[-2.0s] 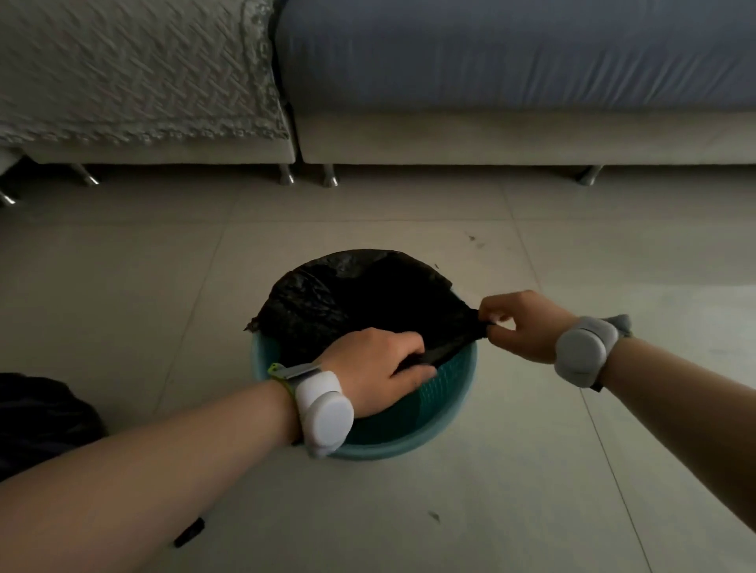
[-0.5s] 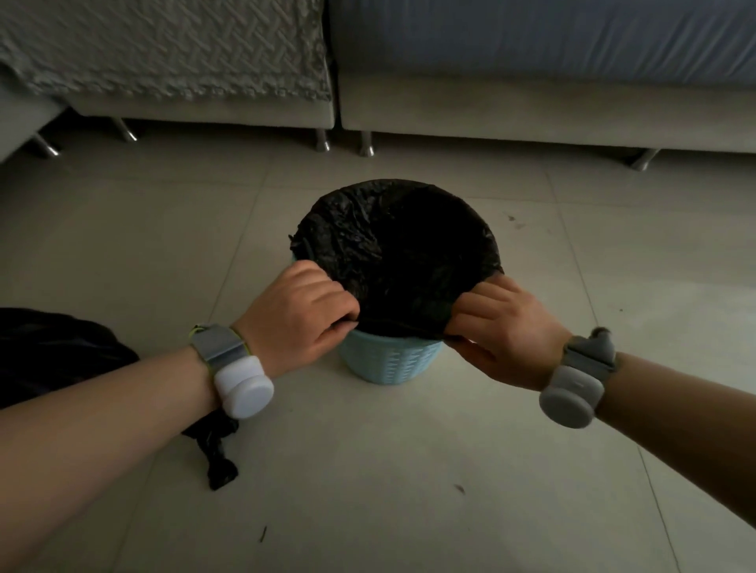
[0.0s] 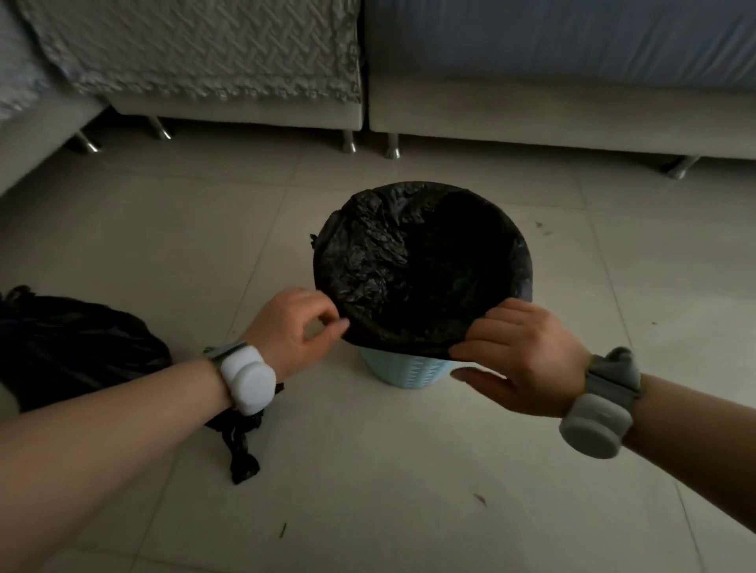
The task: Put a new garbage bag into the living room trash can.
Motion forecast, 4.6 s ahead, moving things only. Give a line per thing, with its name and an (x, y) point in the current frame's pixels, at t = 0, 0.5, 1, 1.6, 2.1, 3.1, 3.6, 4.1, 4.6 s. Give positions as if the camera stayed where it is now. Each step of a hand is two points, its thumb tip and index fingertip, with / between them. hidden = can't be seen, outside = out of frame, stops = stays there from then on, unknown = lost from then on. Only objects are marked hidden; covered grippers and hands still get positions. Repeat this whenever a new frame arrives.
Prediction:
new black garbage bag: (422, 268) (433, 268) (431, 269) (433, 272) (438, 287) (433, 293) (443, 262) (451, 200) (430, 201)
light blue trash can: (410, 364) (410, 364) (410, 364) (410, 364) (410, 364) (410, 364) (408, 360) (419, 292) (444, 286)
left hand: (348, 310)/(332, 319) (323, 247)/(326, 266) (300, 239)/(304, 241) (319, 275)/(308, 263) (401, 292)/(363, 304) (392, 273)/(375, 265) (389, 278)/(383, 284) (336, 295)/(340, 264) (204, 377)/(203, 342)
right hand: (449, 357)/(453, 347) (374, 337)/(349, 303) (381, 338)/(363, 321) (374, 346)/(350, 312) (463, 314)/(490, 312) (463, 298)/(473, 274) (413, 342)/(409, 334) (418, 276)/(414, 244) (243, 413)/(227, 353)

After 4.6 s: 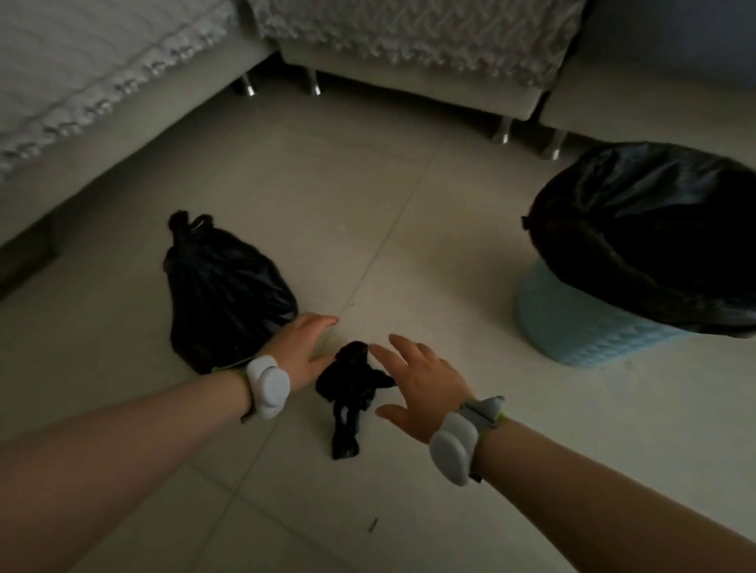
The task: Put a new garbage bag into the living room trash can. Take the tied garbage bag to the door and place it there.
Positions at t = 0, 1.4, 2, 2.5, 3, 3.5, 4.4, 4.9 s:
tied black garbage bag: (224, 298) (227, 308) (296, 314) (374, 311) hidden hidden hidden hidden
small bundle of black garbage bags: (351, 388) (292, 309) (379, 332) (518, 241) hidden hidden hidden hidden
left hand: (334, 352)/(337, 315) (208, 253)/(184, 219) (271, 240)/(270, 240) (329, 210)/(329, 213) unknown
right hand: (374, 405)/(369, 337) (297, 319)/(293, 303) (381, 330)/(378, 327) (485, 262)/(529, 254) unknown

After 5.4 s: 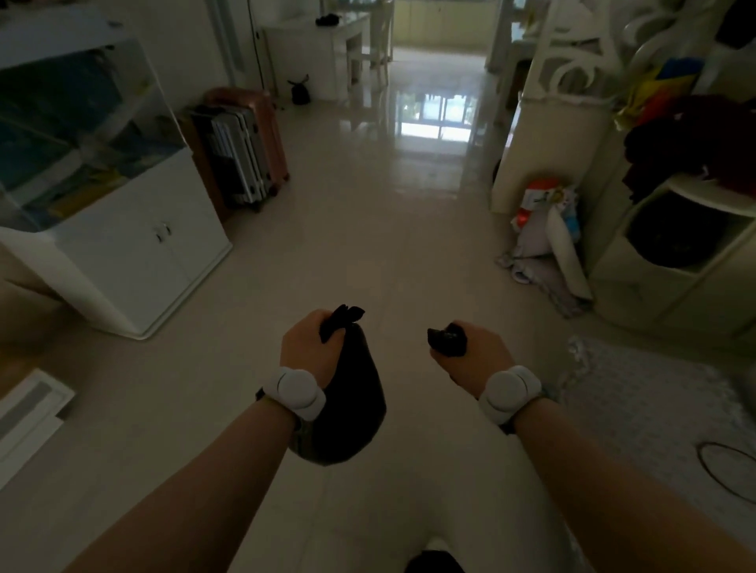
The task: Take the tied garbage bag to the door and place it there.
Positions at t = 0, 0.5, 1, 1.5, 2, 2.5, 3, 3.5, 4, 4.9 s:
tied black garbage bag: (346, 396) (381, 232) (341, 167) (353, 120) (355, 99) (355, 76) (387, 64) (398, 56) (425, 54) (469, 51)
small bundle of black garbage bags: (448, 340) (429, 205) (386, 143) (387, 112) (383, 90) (385, 77) (408, 59) (424, 53) (446, 55) (486, 55)
left hand: (337, 319)/(336, 320) (360, 193)/(358, 200) (340, 134)/(339, 139) (346, 100)/(345, 104) (351, 82)/(350, 85) (356, 65)/(357, 69) (385, 52)/(384, 55) (402, 47)/(402, 49) (426, 48)/(427, 50) (476, 48)/(477, 50)
right hand: (432, 340)/(450, 350) (416, 204)/(423, 209) (378, 142)/(386, 148) (381, 112)/(387, 116) (377, 90)/(382, 91) (381, 78)/(384, 78) (403, 60)/(406, 60) (420, 55)/(422, 55) (442, 56)/(445, 57) (483, 54)/(484, 57)

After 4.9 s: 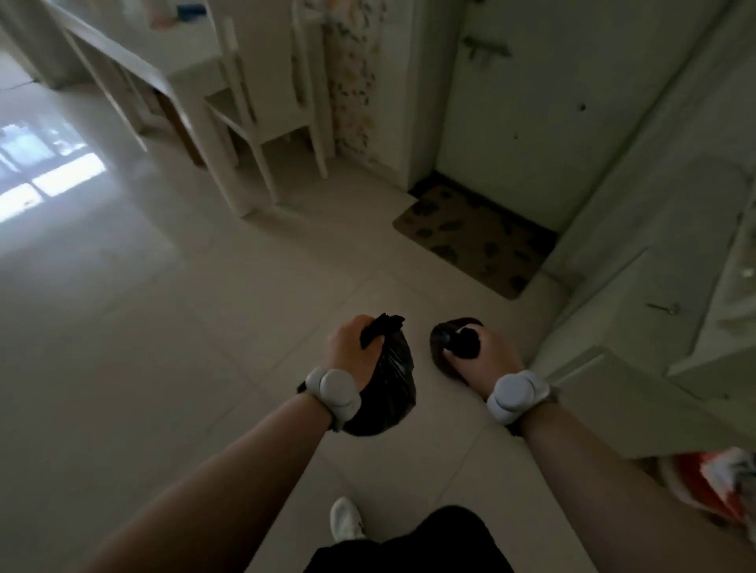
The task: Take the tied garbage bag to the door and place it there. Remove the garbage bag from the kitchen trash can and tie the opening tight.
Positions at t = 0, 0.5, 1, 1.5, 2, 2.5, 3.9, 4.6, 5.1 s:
tied black garbage bag: (383, 380) (454, 270) (503, 232) (517, 245) (520, 275) (535, 250) hidden hidden hidden
small bundle of black garbage bags: (462, 343) (513, 283) (535, 248) (529, 258) (525, 284) (543, 258) (367, 99) (89, 133) (3, 95)
left hand: (379, 332)/(379, 331) (450, 241)/(449, 242) (506, 218)/(501, 219) (516, 240)/(512, 243) (515, 271)/(514, 272) (525, 240)/(526, 242) (310, 112)/(309, 107) (23, 161)/(19, 160) outside
right hand: (444, 345)/(460, 354) (499, 282)/(504, 290) (526, 249)/(535, 250) (524, 254)/(526, 261) (517, 284)/(522, 283) (534, 254)/(537, 259) (358, 108)/(366, 109) (75, 142)/(90, 143) outside

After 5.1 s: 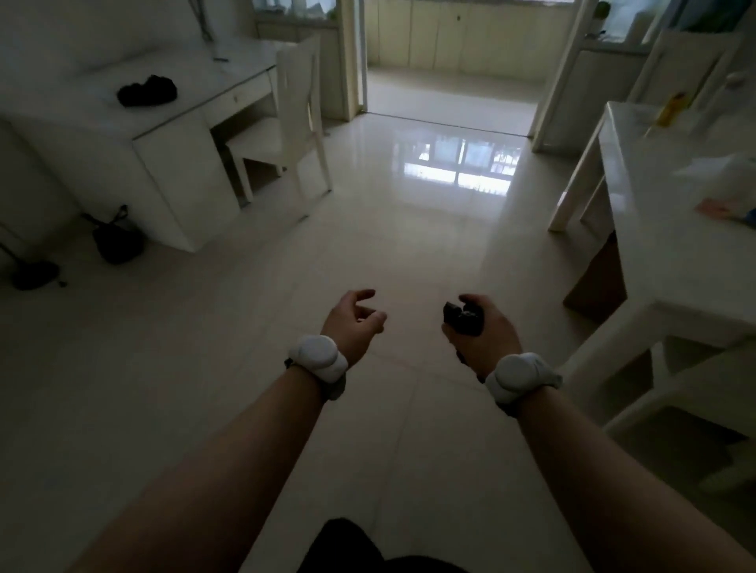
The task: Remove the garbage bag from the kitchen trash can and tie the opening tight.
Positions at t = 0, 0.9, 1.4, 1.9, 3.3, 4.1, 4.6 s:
small bundle of black garbage bags: (464, 319) (442, 168) (435, 113) (436, 79) (464, 31) (477, 15) (486, 11)
left hand: (382, 308)/(373, 288) (396, 158)/(396, 157) (390, 105)/(398, 110) (404, 76)/(405, 73) (440, 29)/(441, 27) (455, 14)/(455, 12) (468, 10)/(469, 9)
right hand: (440, 321)/(455, 296) (430, 171)/(436, 173) (426, 117)/(431, 115) (428, 82)/(432, 81) (458, 34)/(461, 34) (472, 17)/(475, 16) (482, 12)/(484, 12)

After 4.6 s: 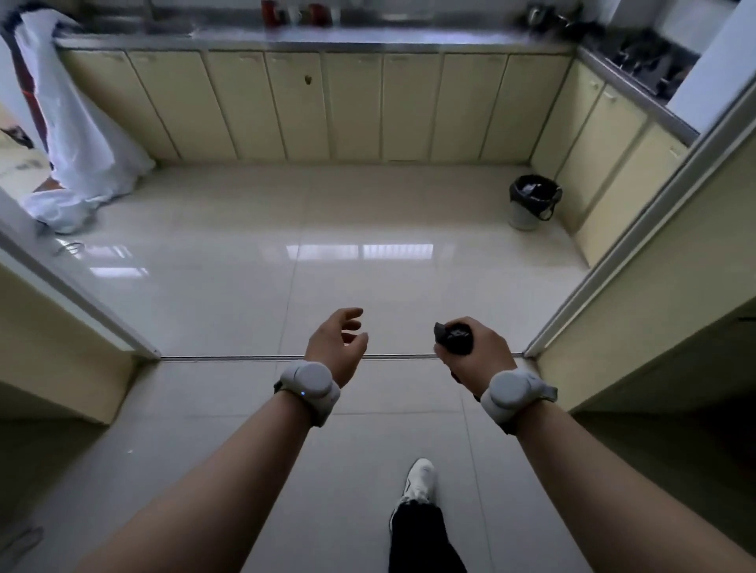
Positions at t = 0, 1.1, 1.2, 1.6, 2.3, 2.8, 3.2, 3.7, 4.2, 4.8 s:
small bundle of black garbage bags: (454, 338) (448, 126) (454, 120) (476, 87) (478, 66) (510, 82) (504, 119) (487, 175) (487, 191) hidden
left hand: (364, 330)/(361, 308) (397, 117)/(398, 110) (406, 116)/(408, 110) (448, 88)/(449, 80) (477, 66)/(483, 62) (510, 77)/(512, 78) (504, 112)/(509, 113) (487, 169)/(492, 171) (492, 188)/(498, 188) (515, 188)/(517, 189)
right hand: (434, 345)/(442, 336) (439, 129)/(444, 129) (444, 126)/(450, 128) (465, 87)/(472, 88) (483, 70)/(485, 63) (519, 93)/(525, 98) (512, 118)/(521, 120) (491, 173)/(500, 173) (495, 185)/(504, 182) (514, 189)/(517, 190)

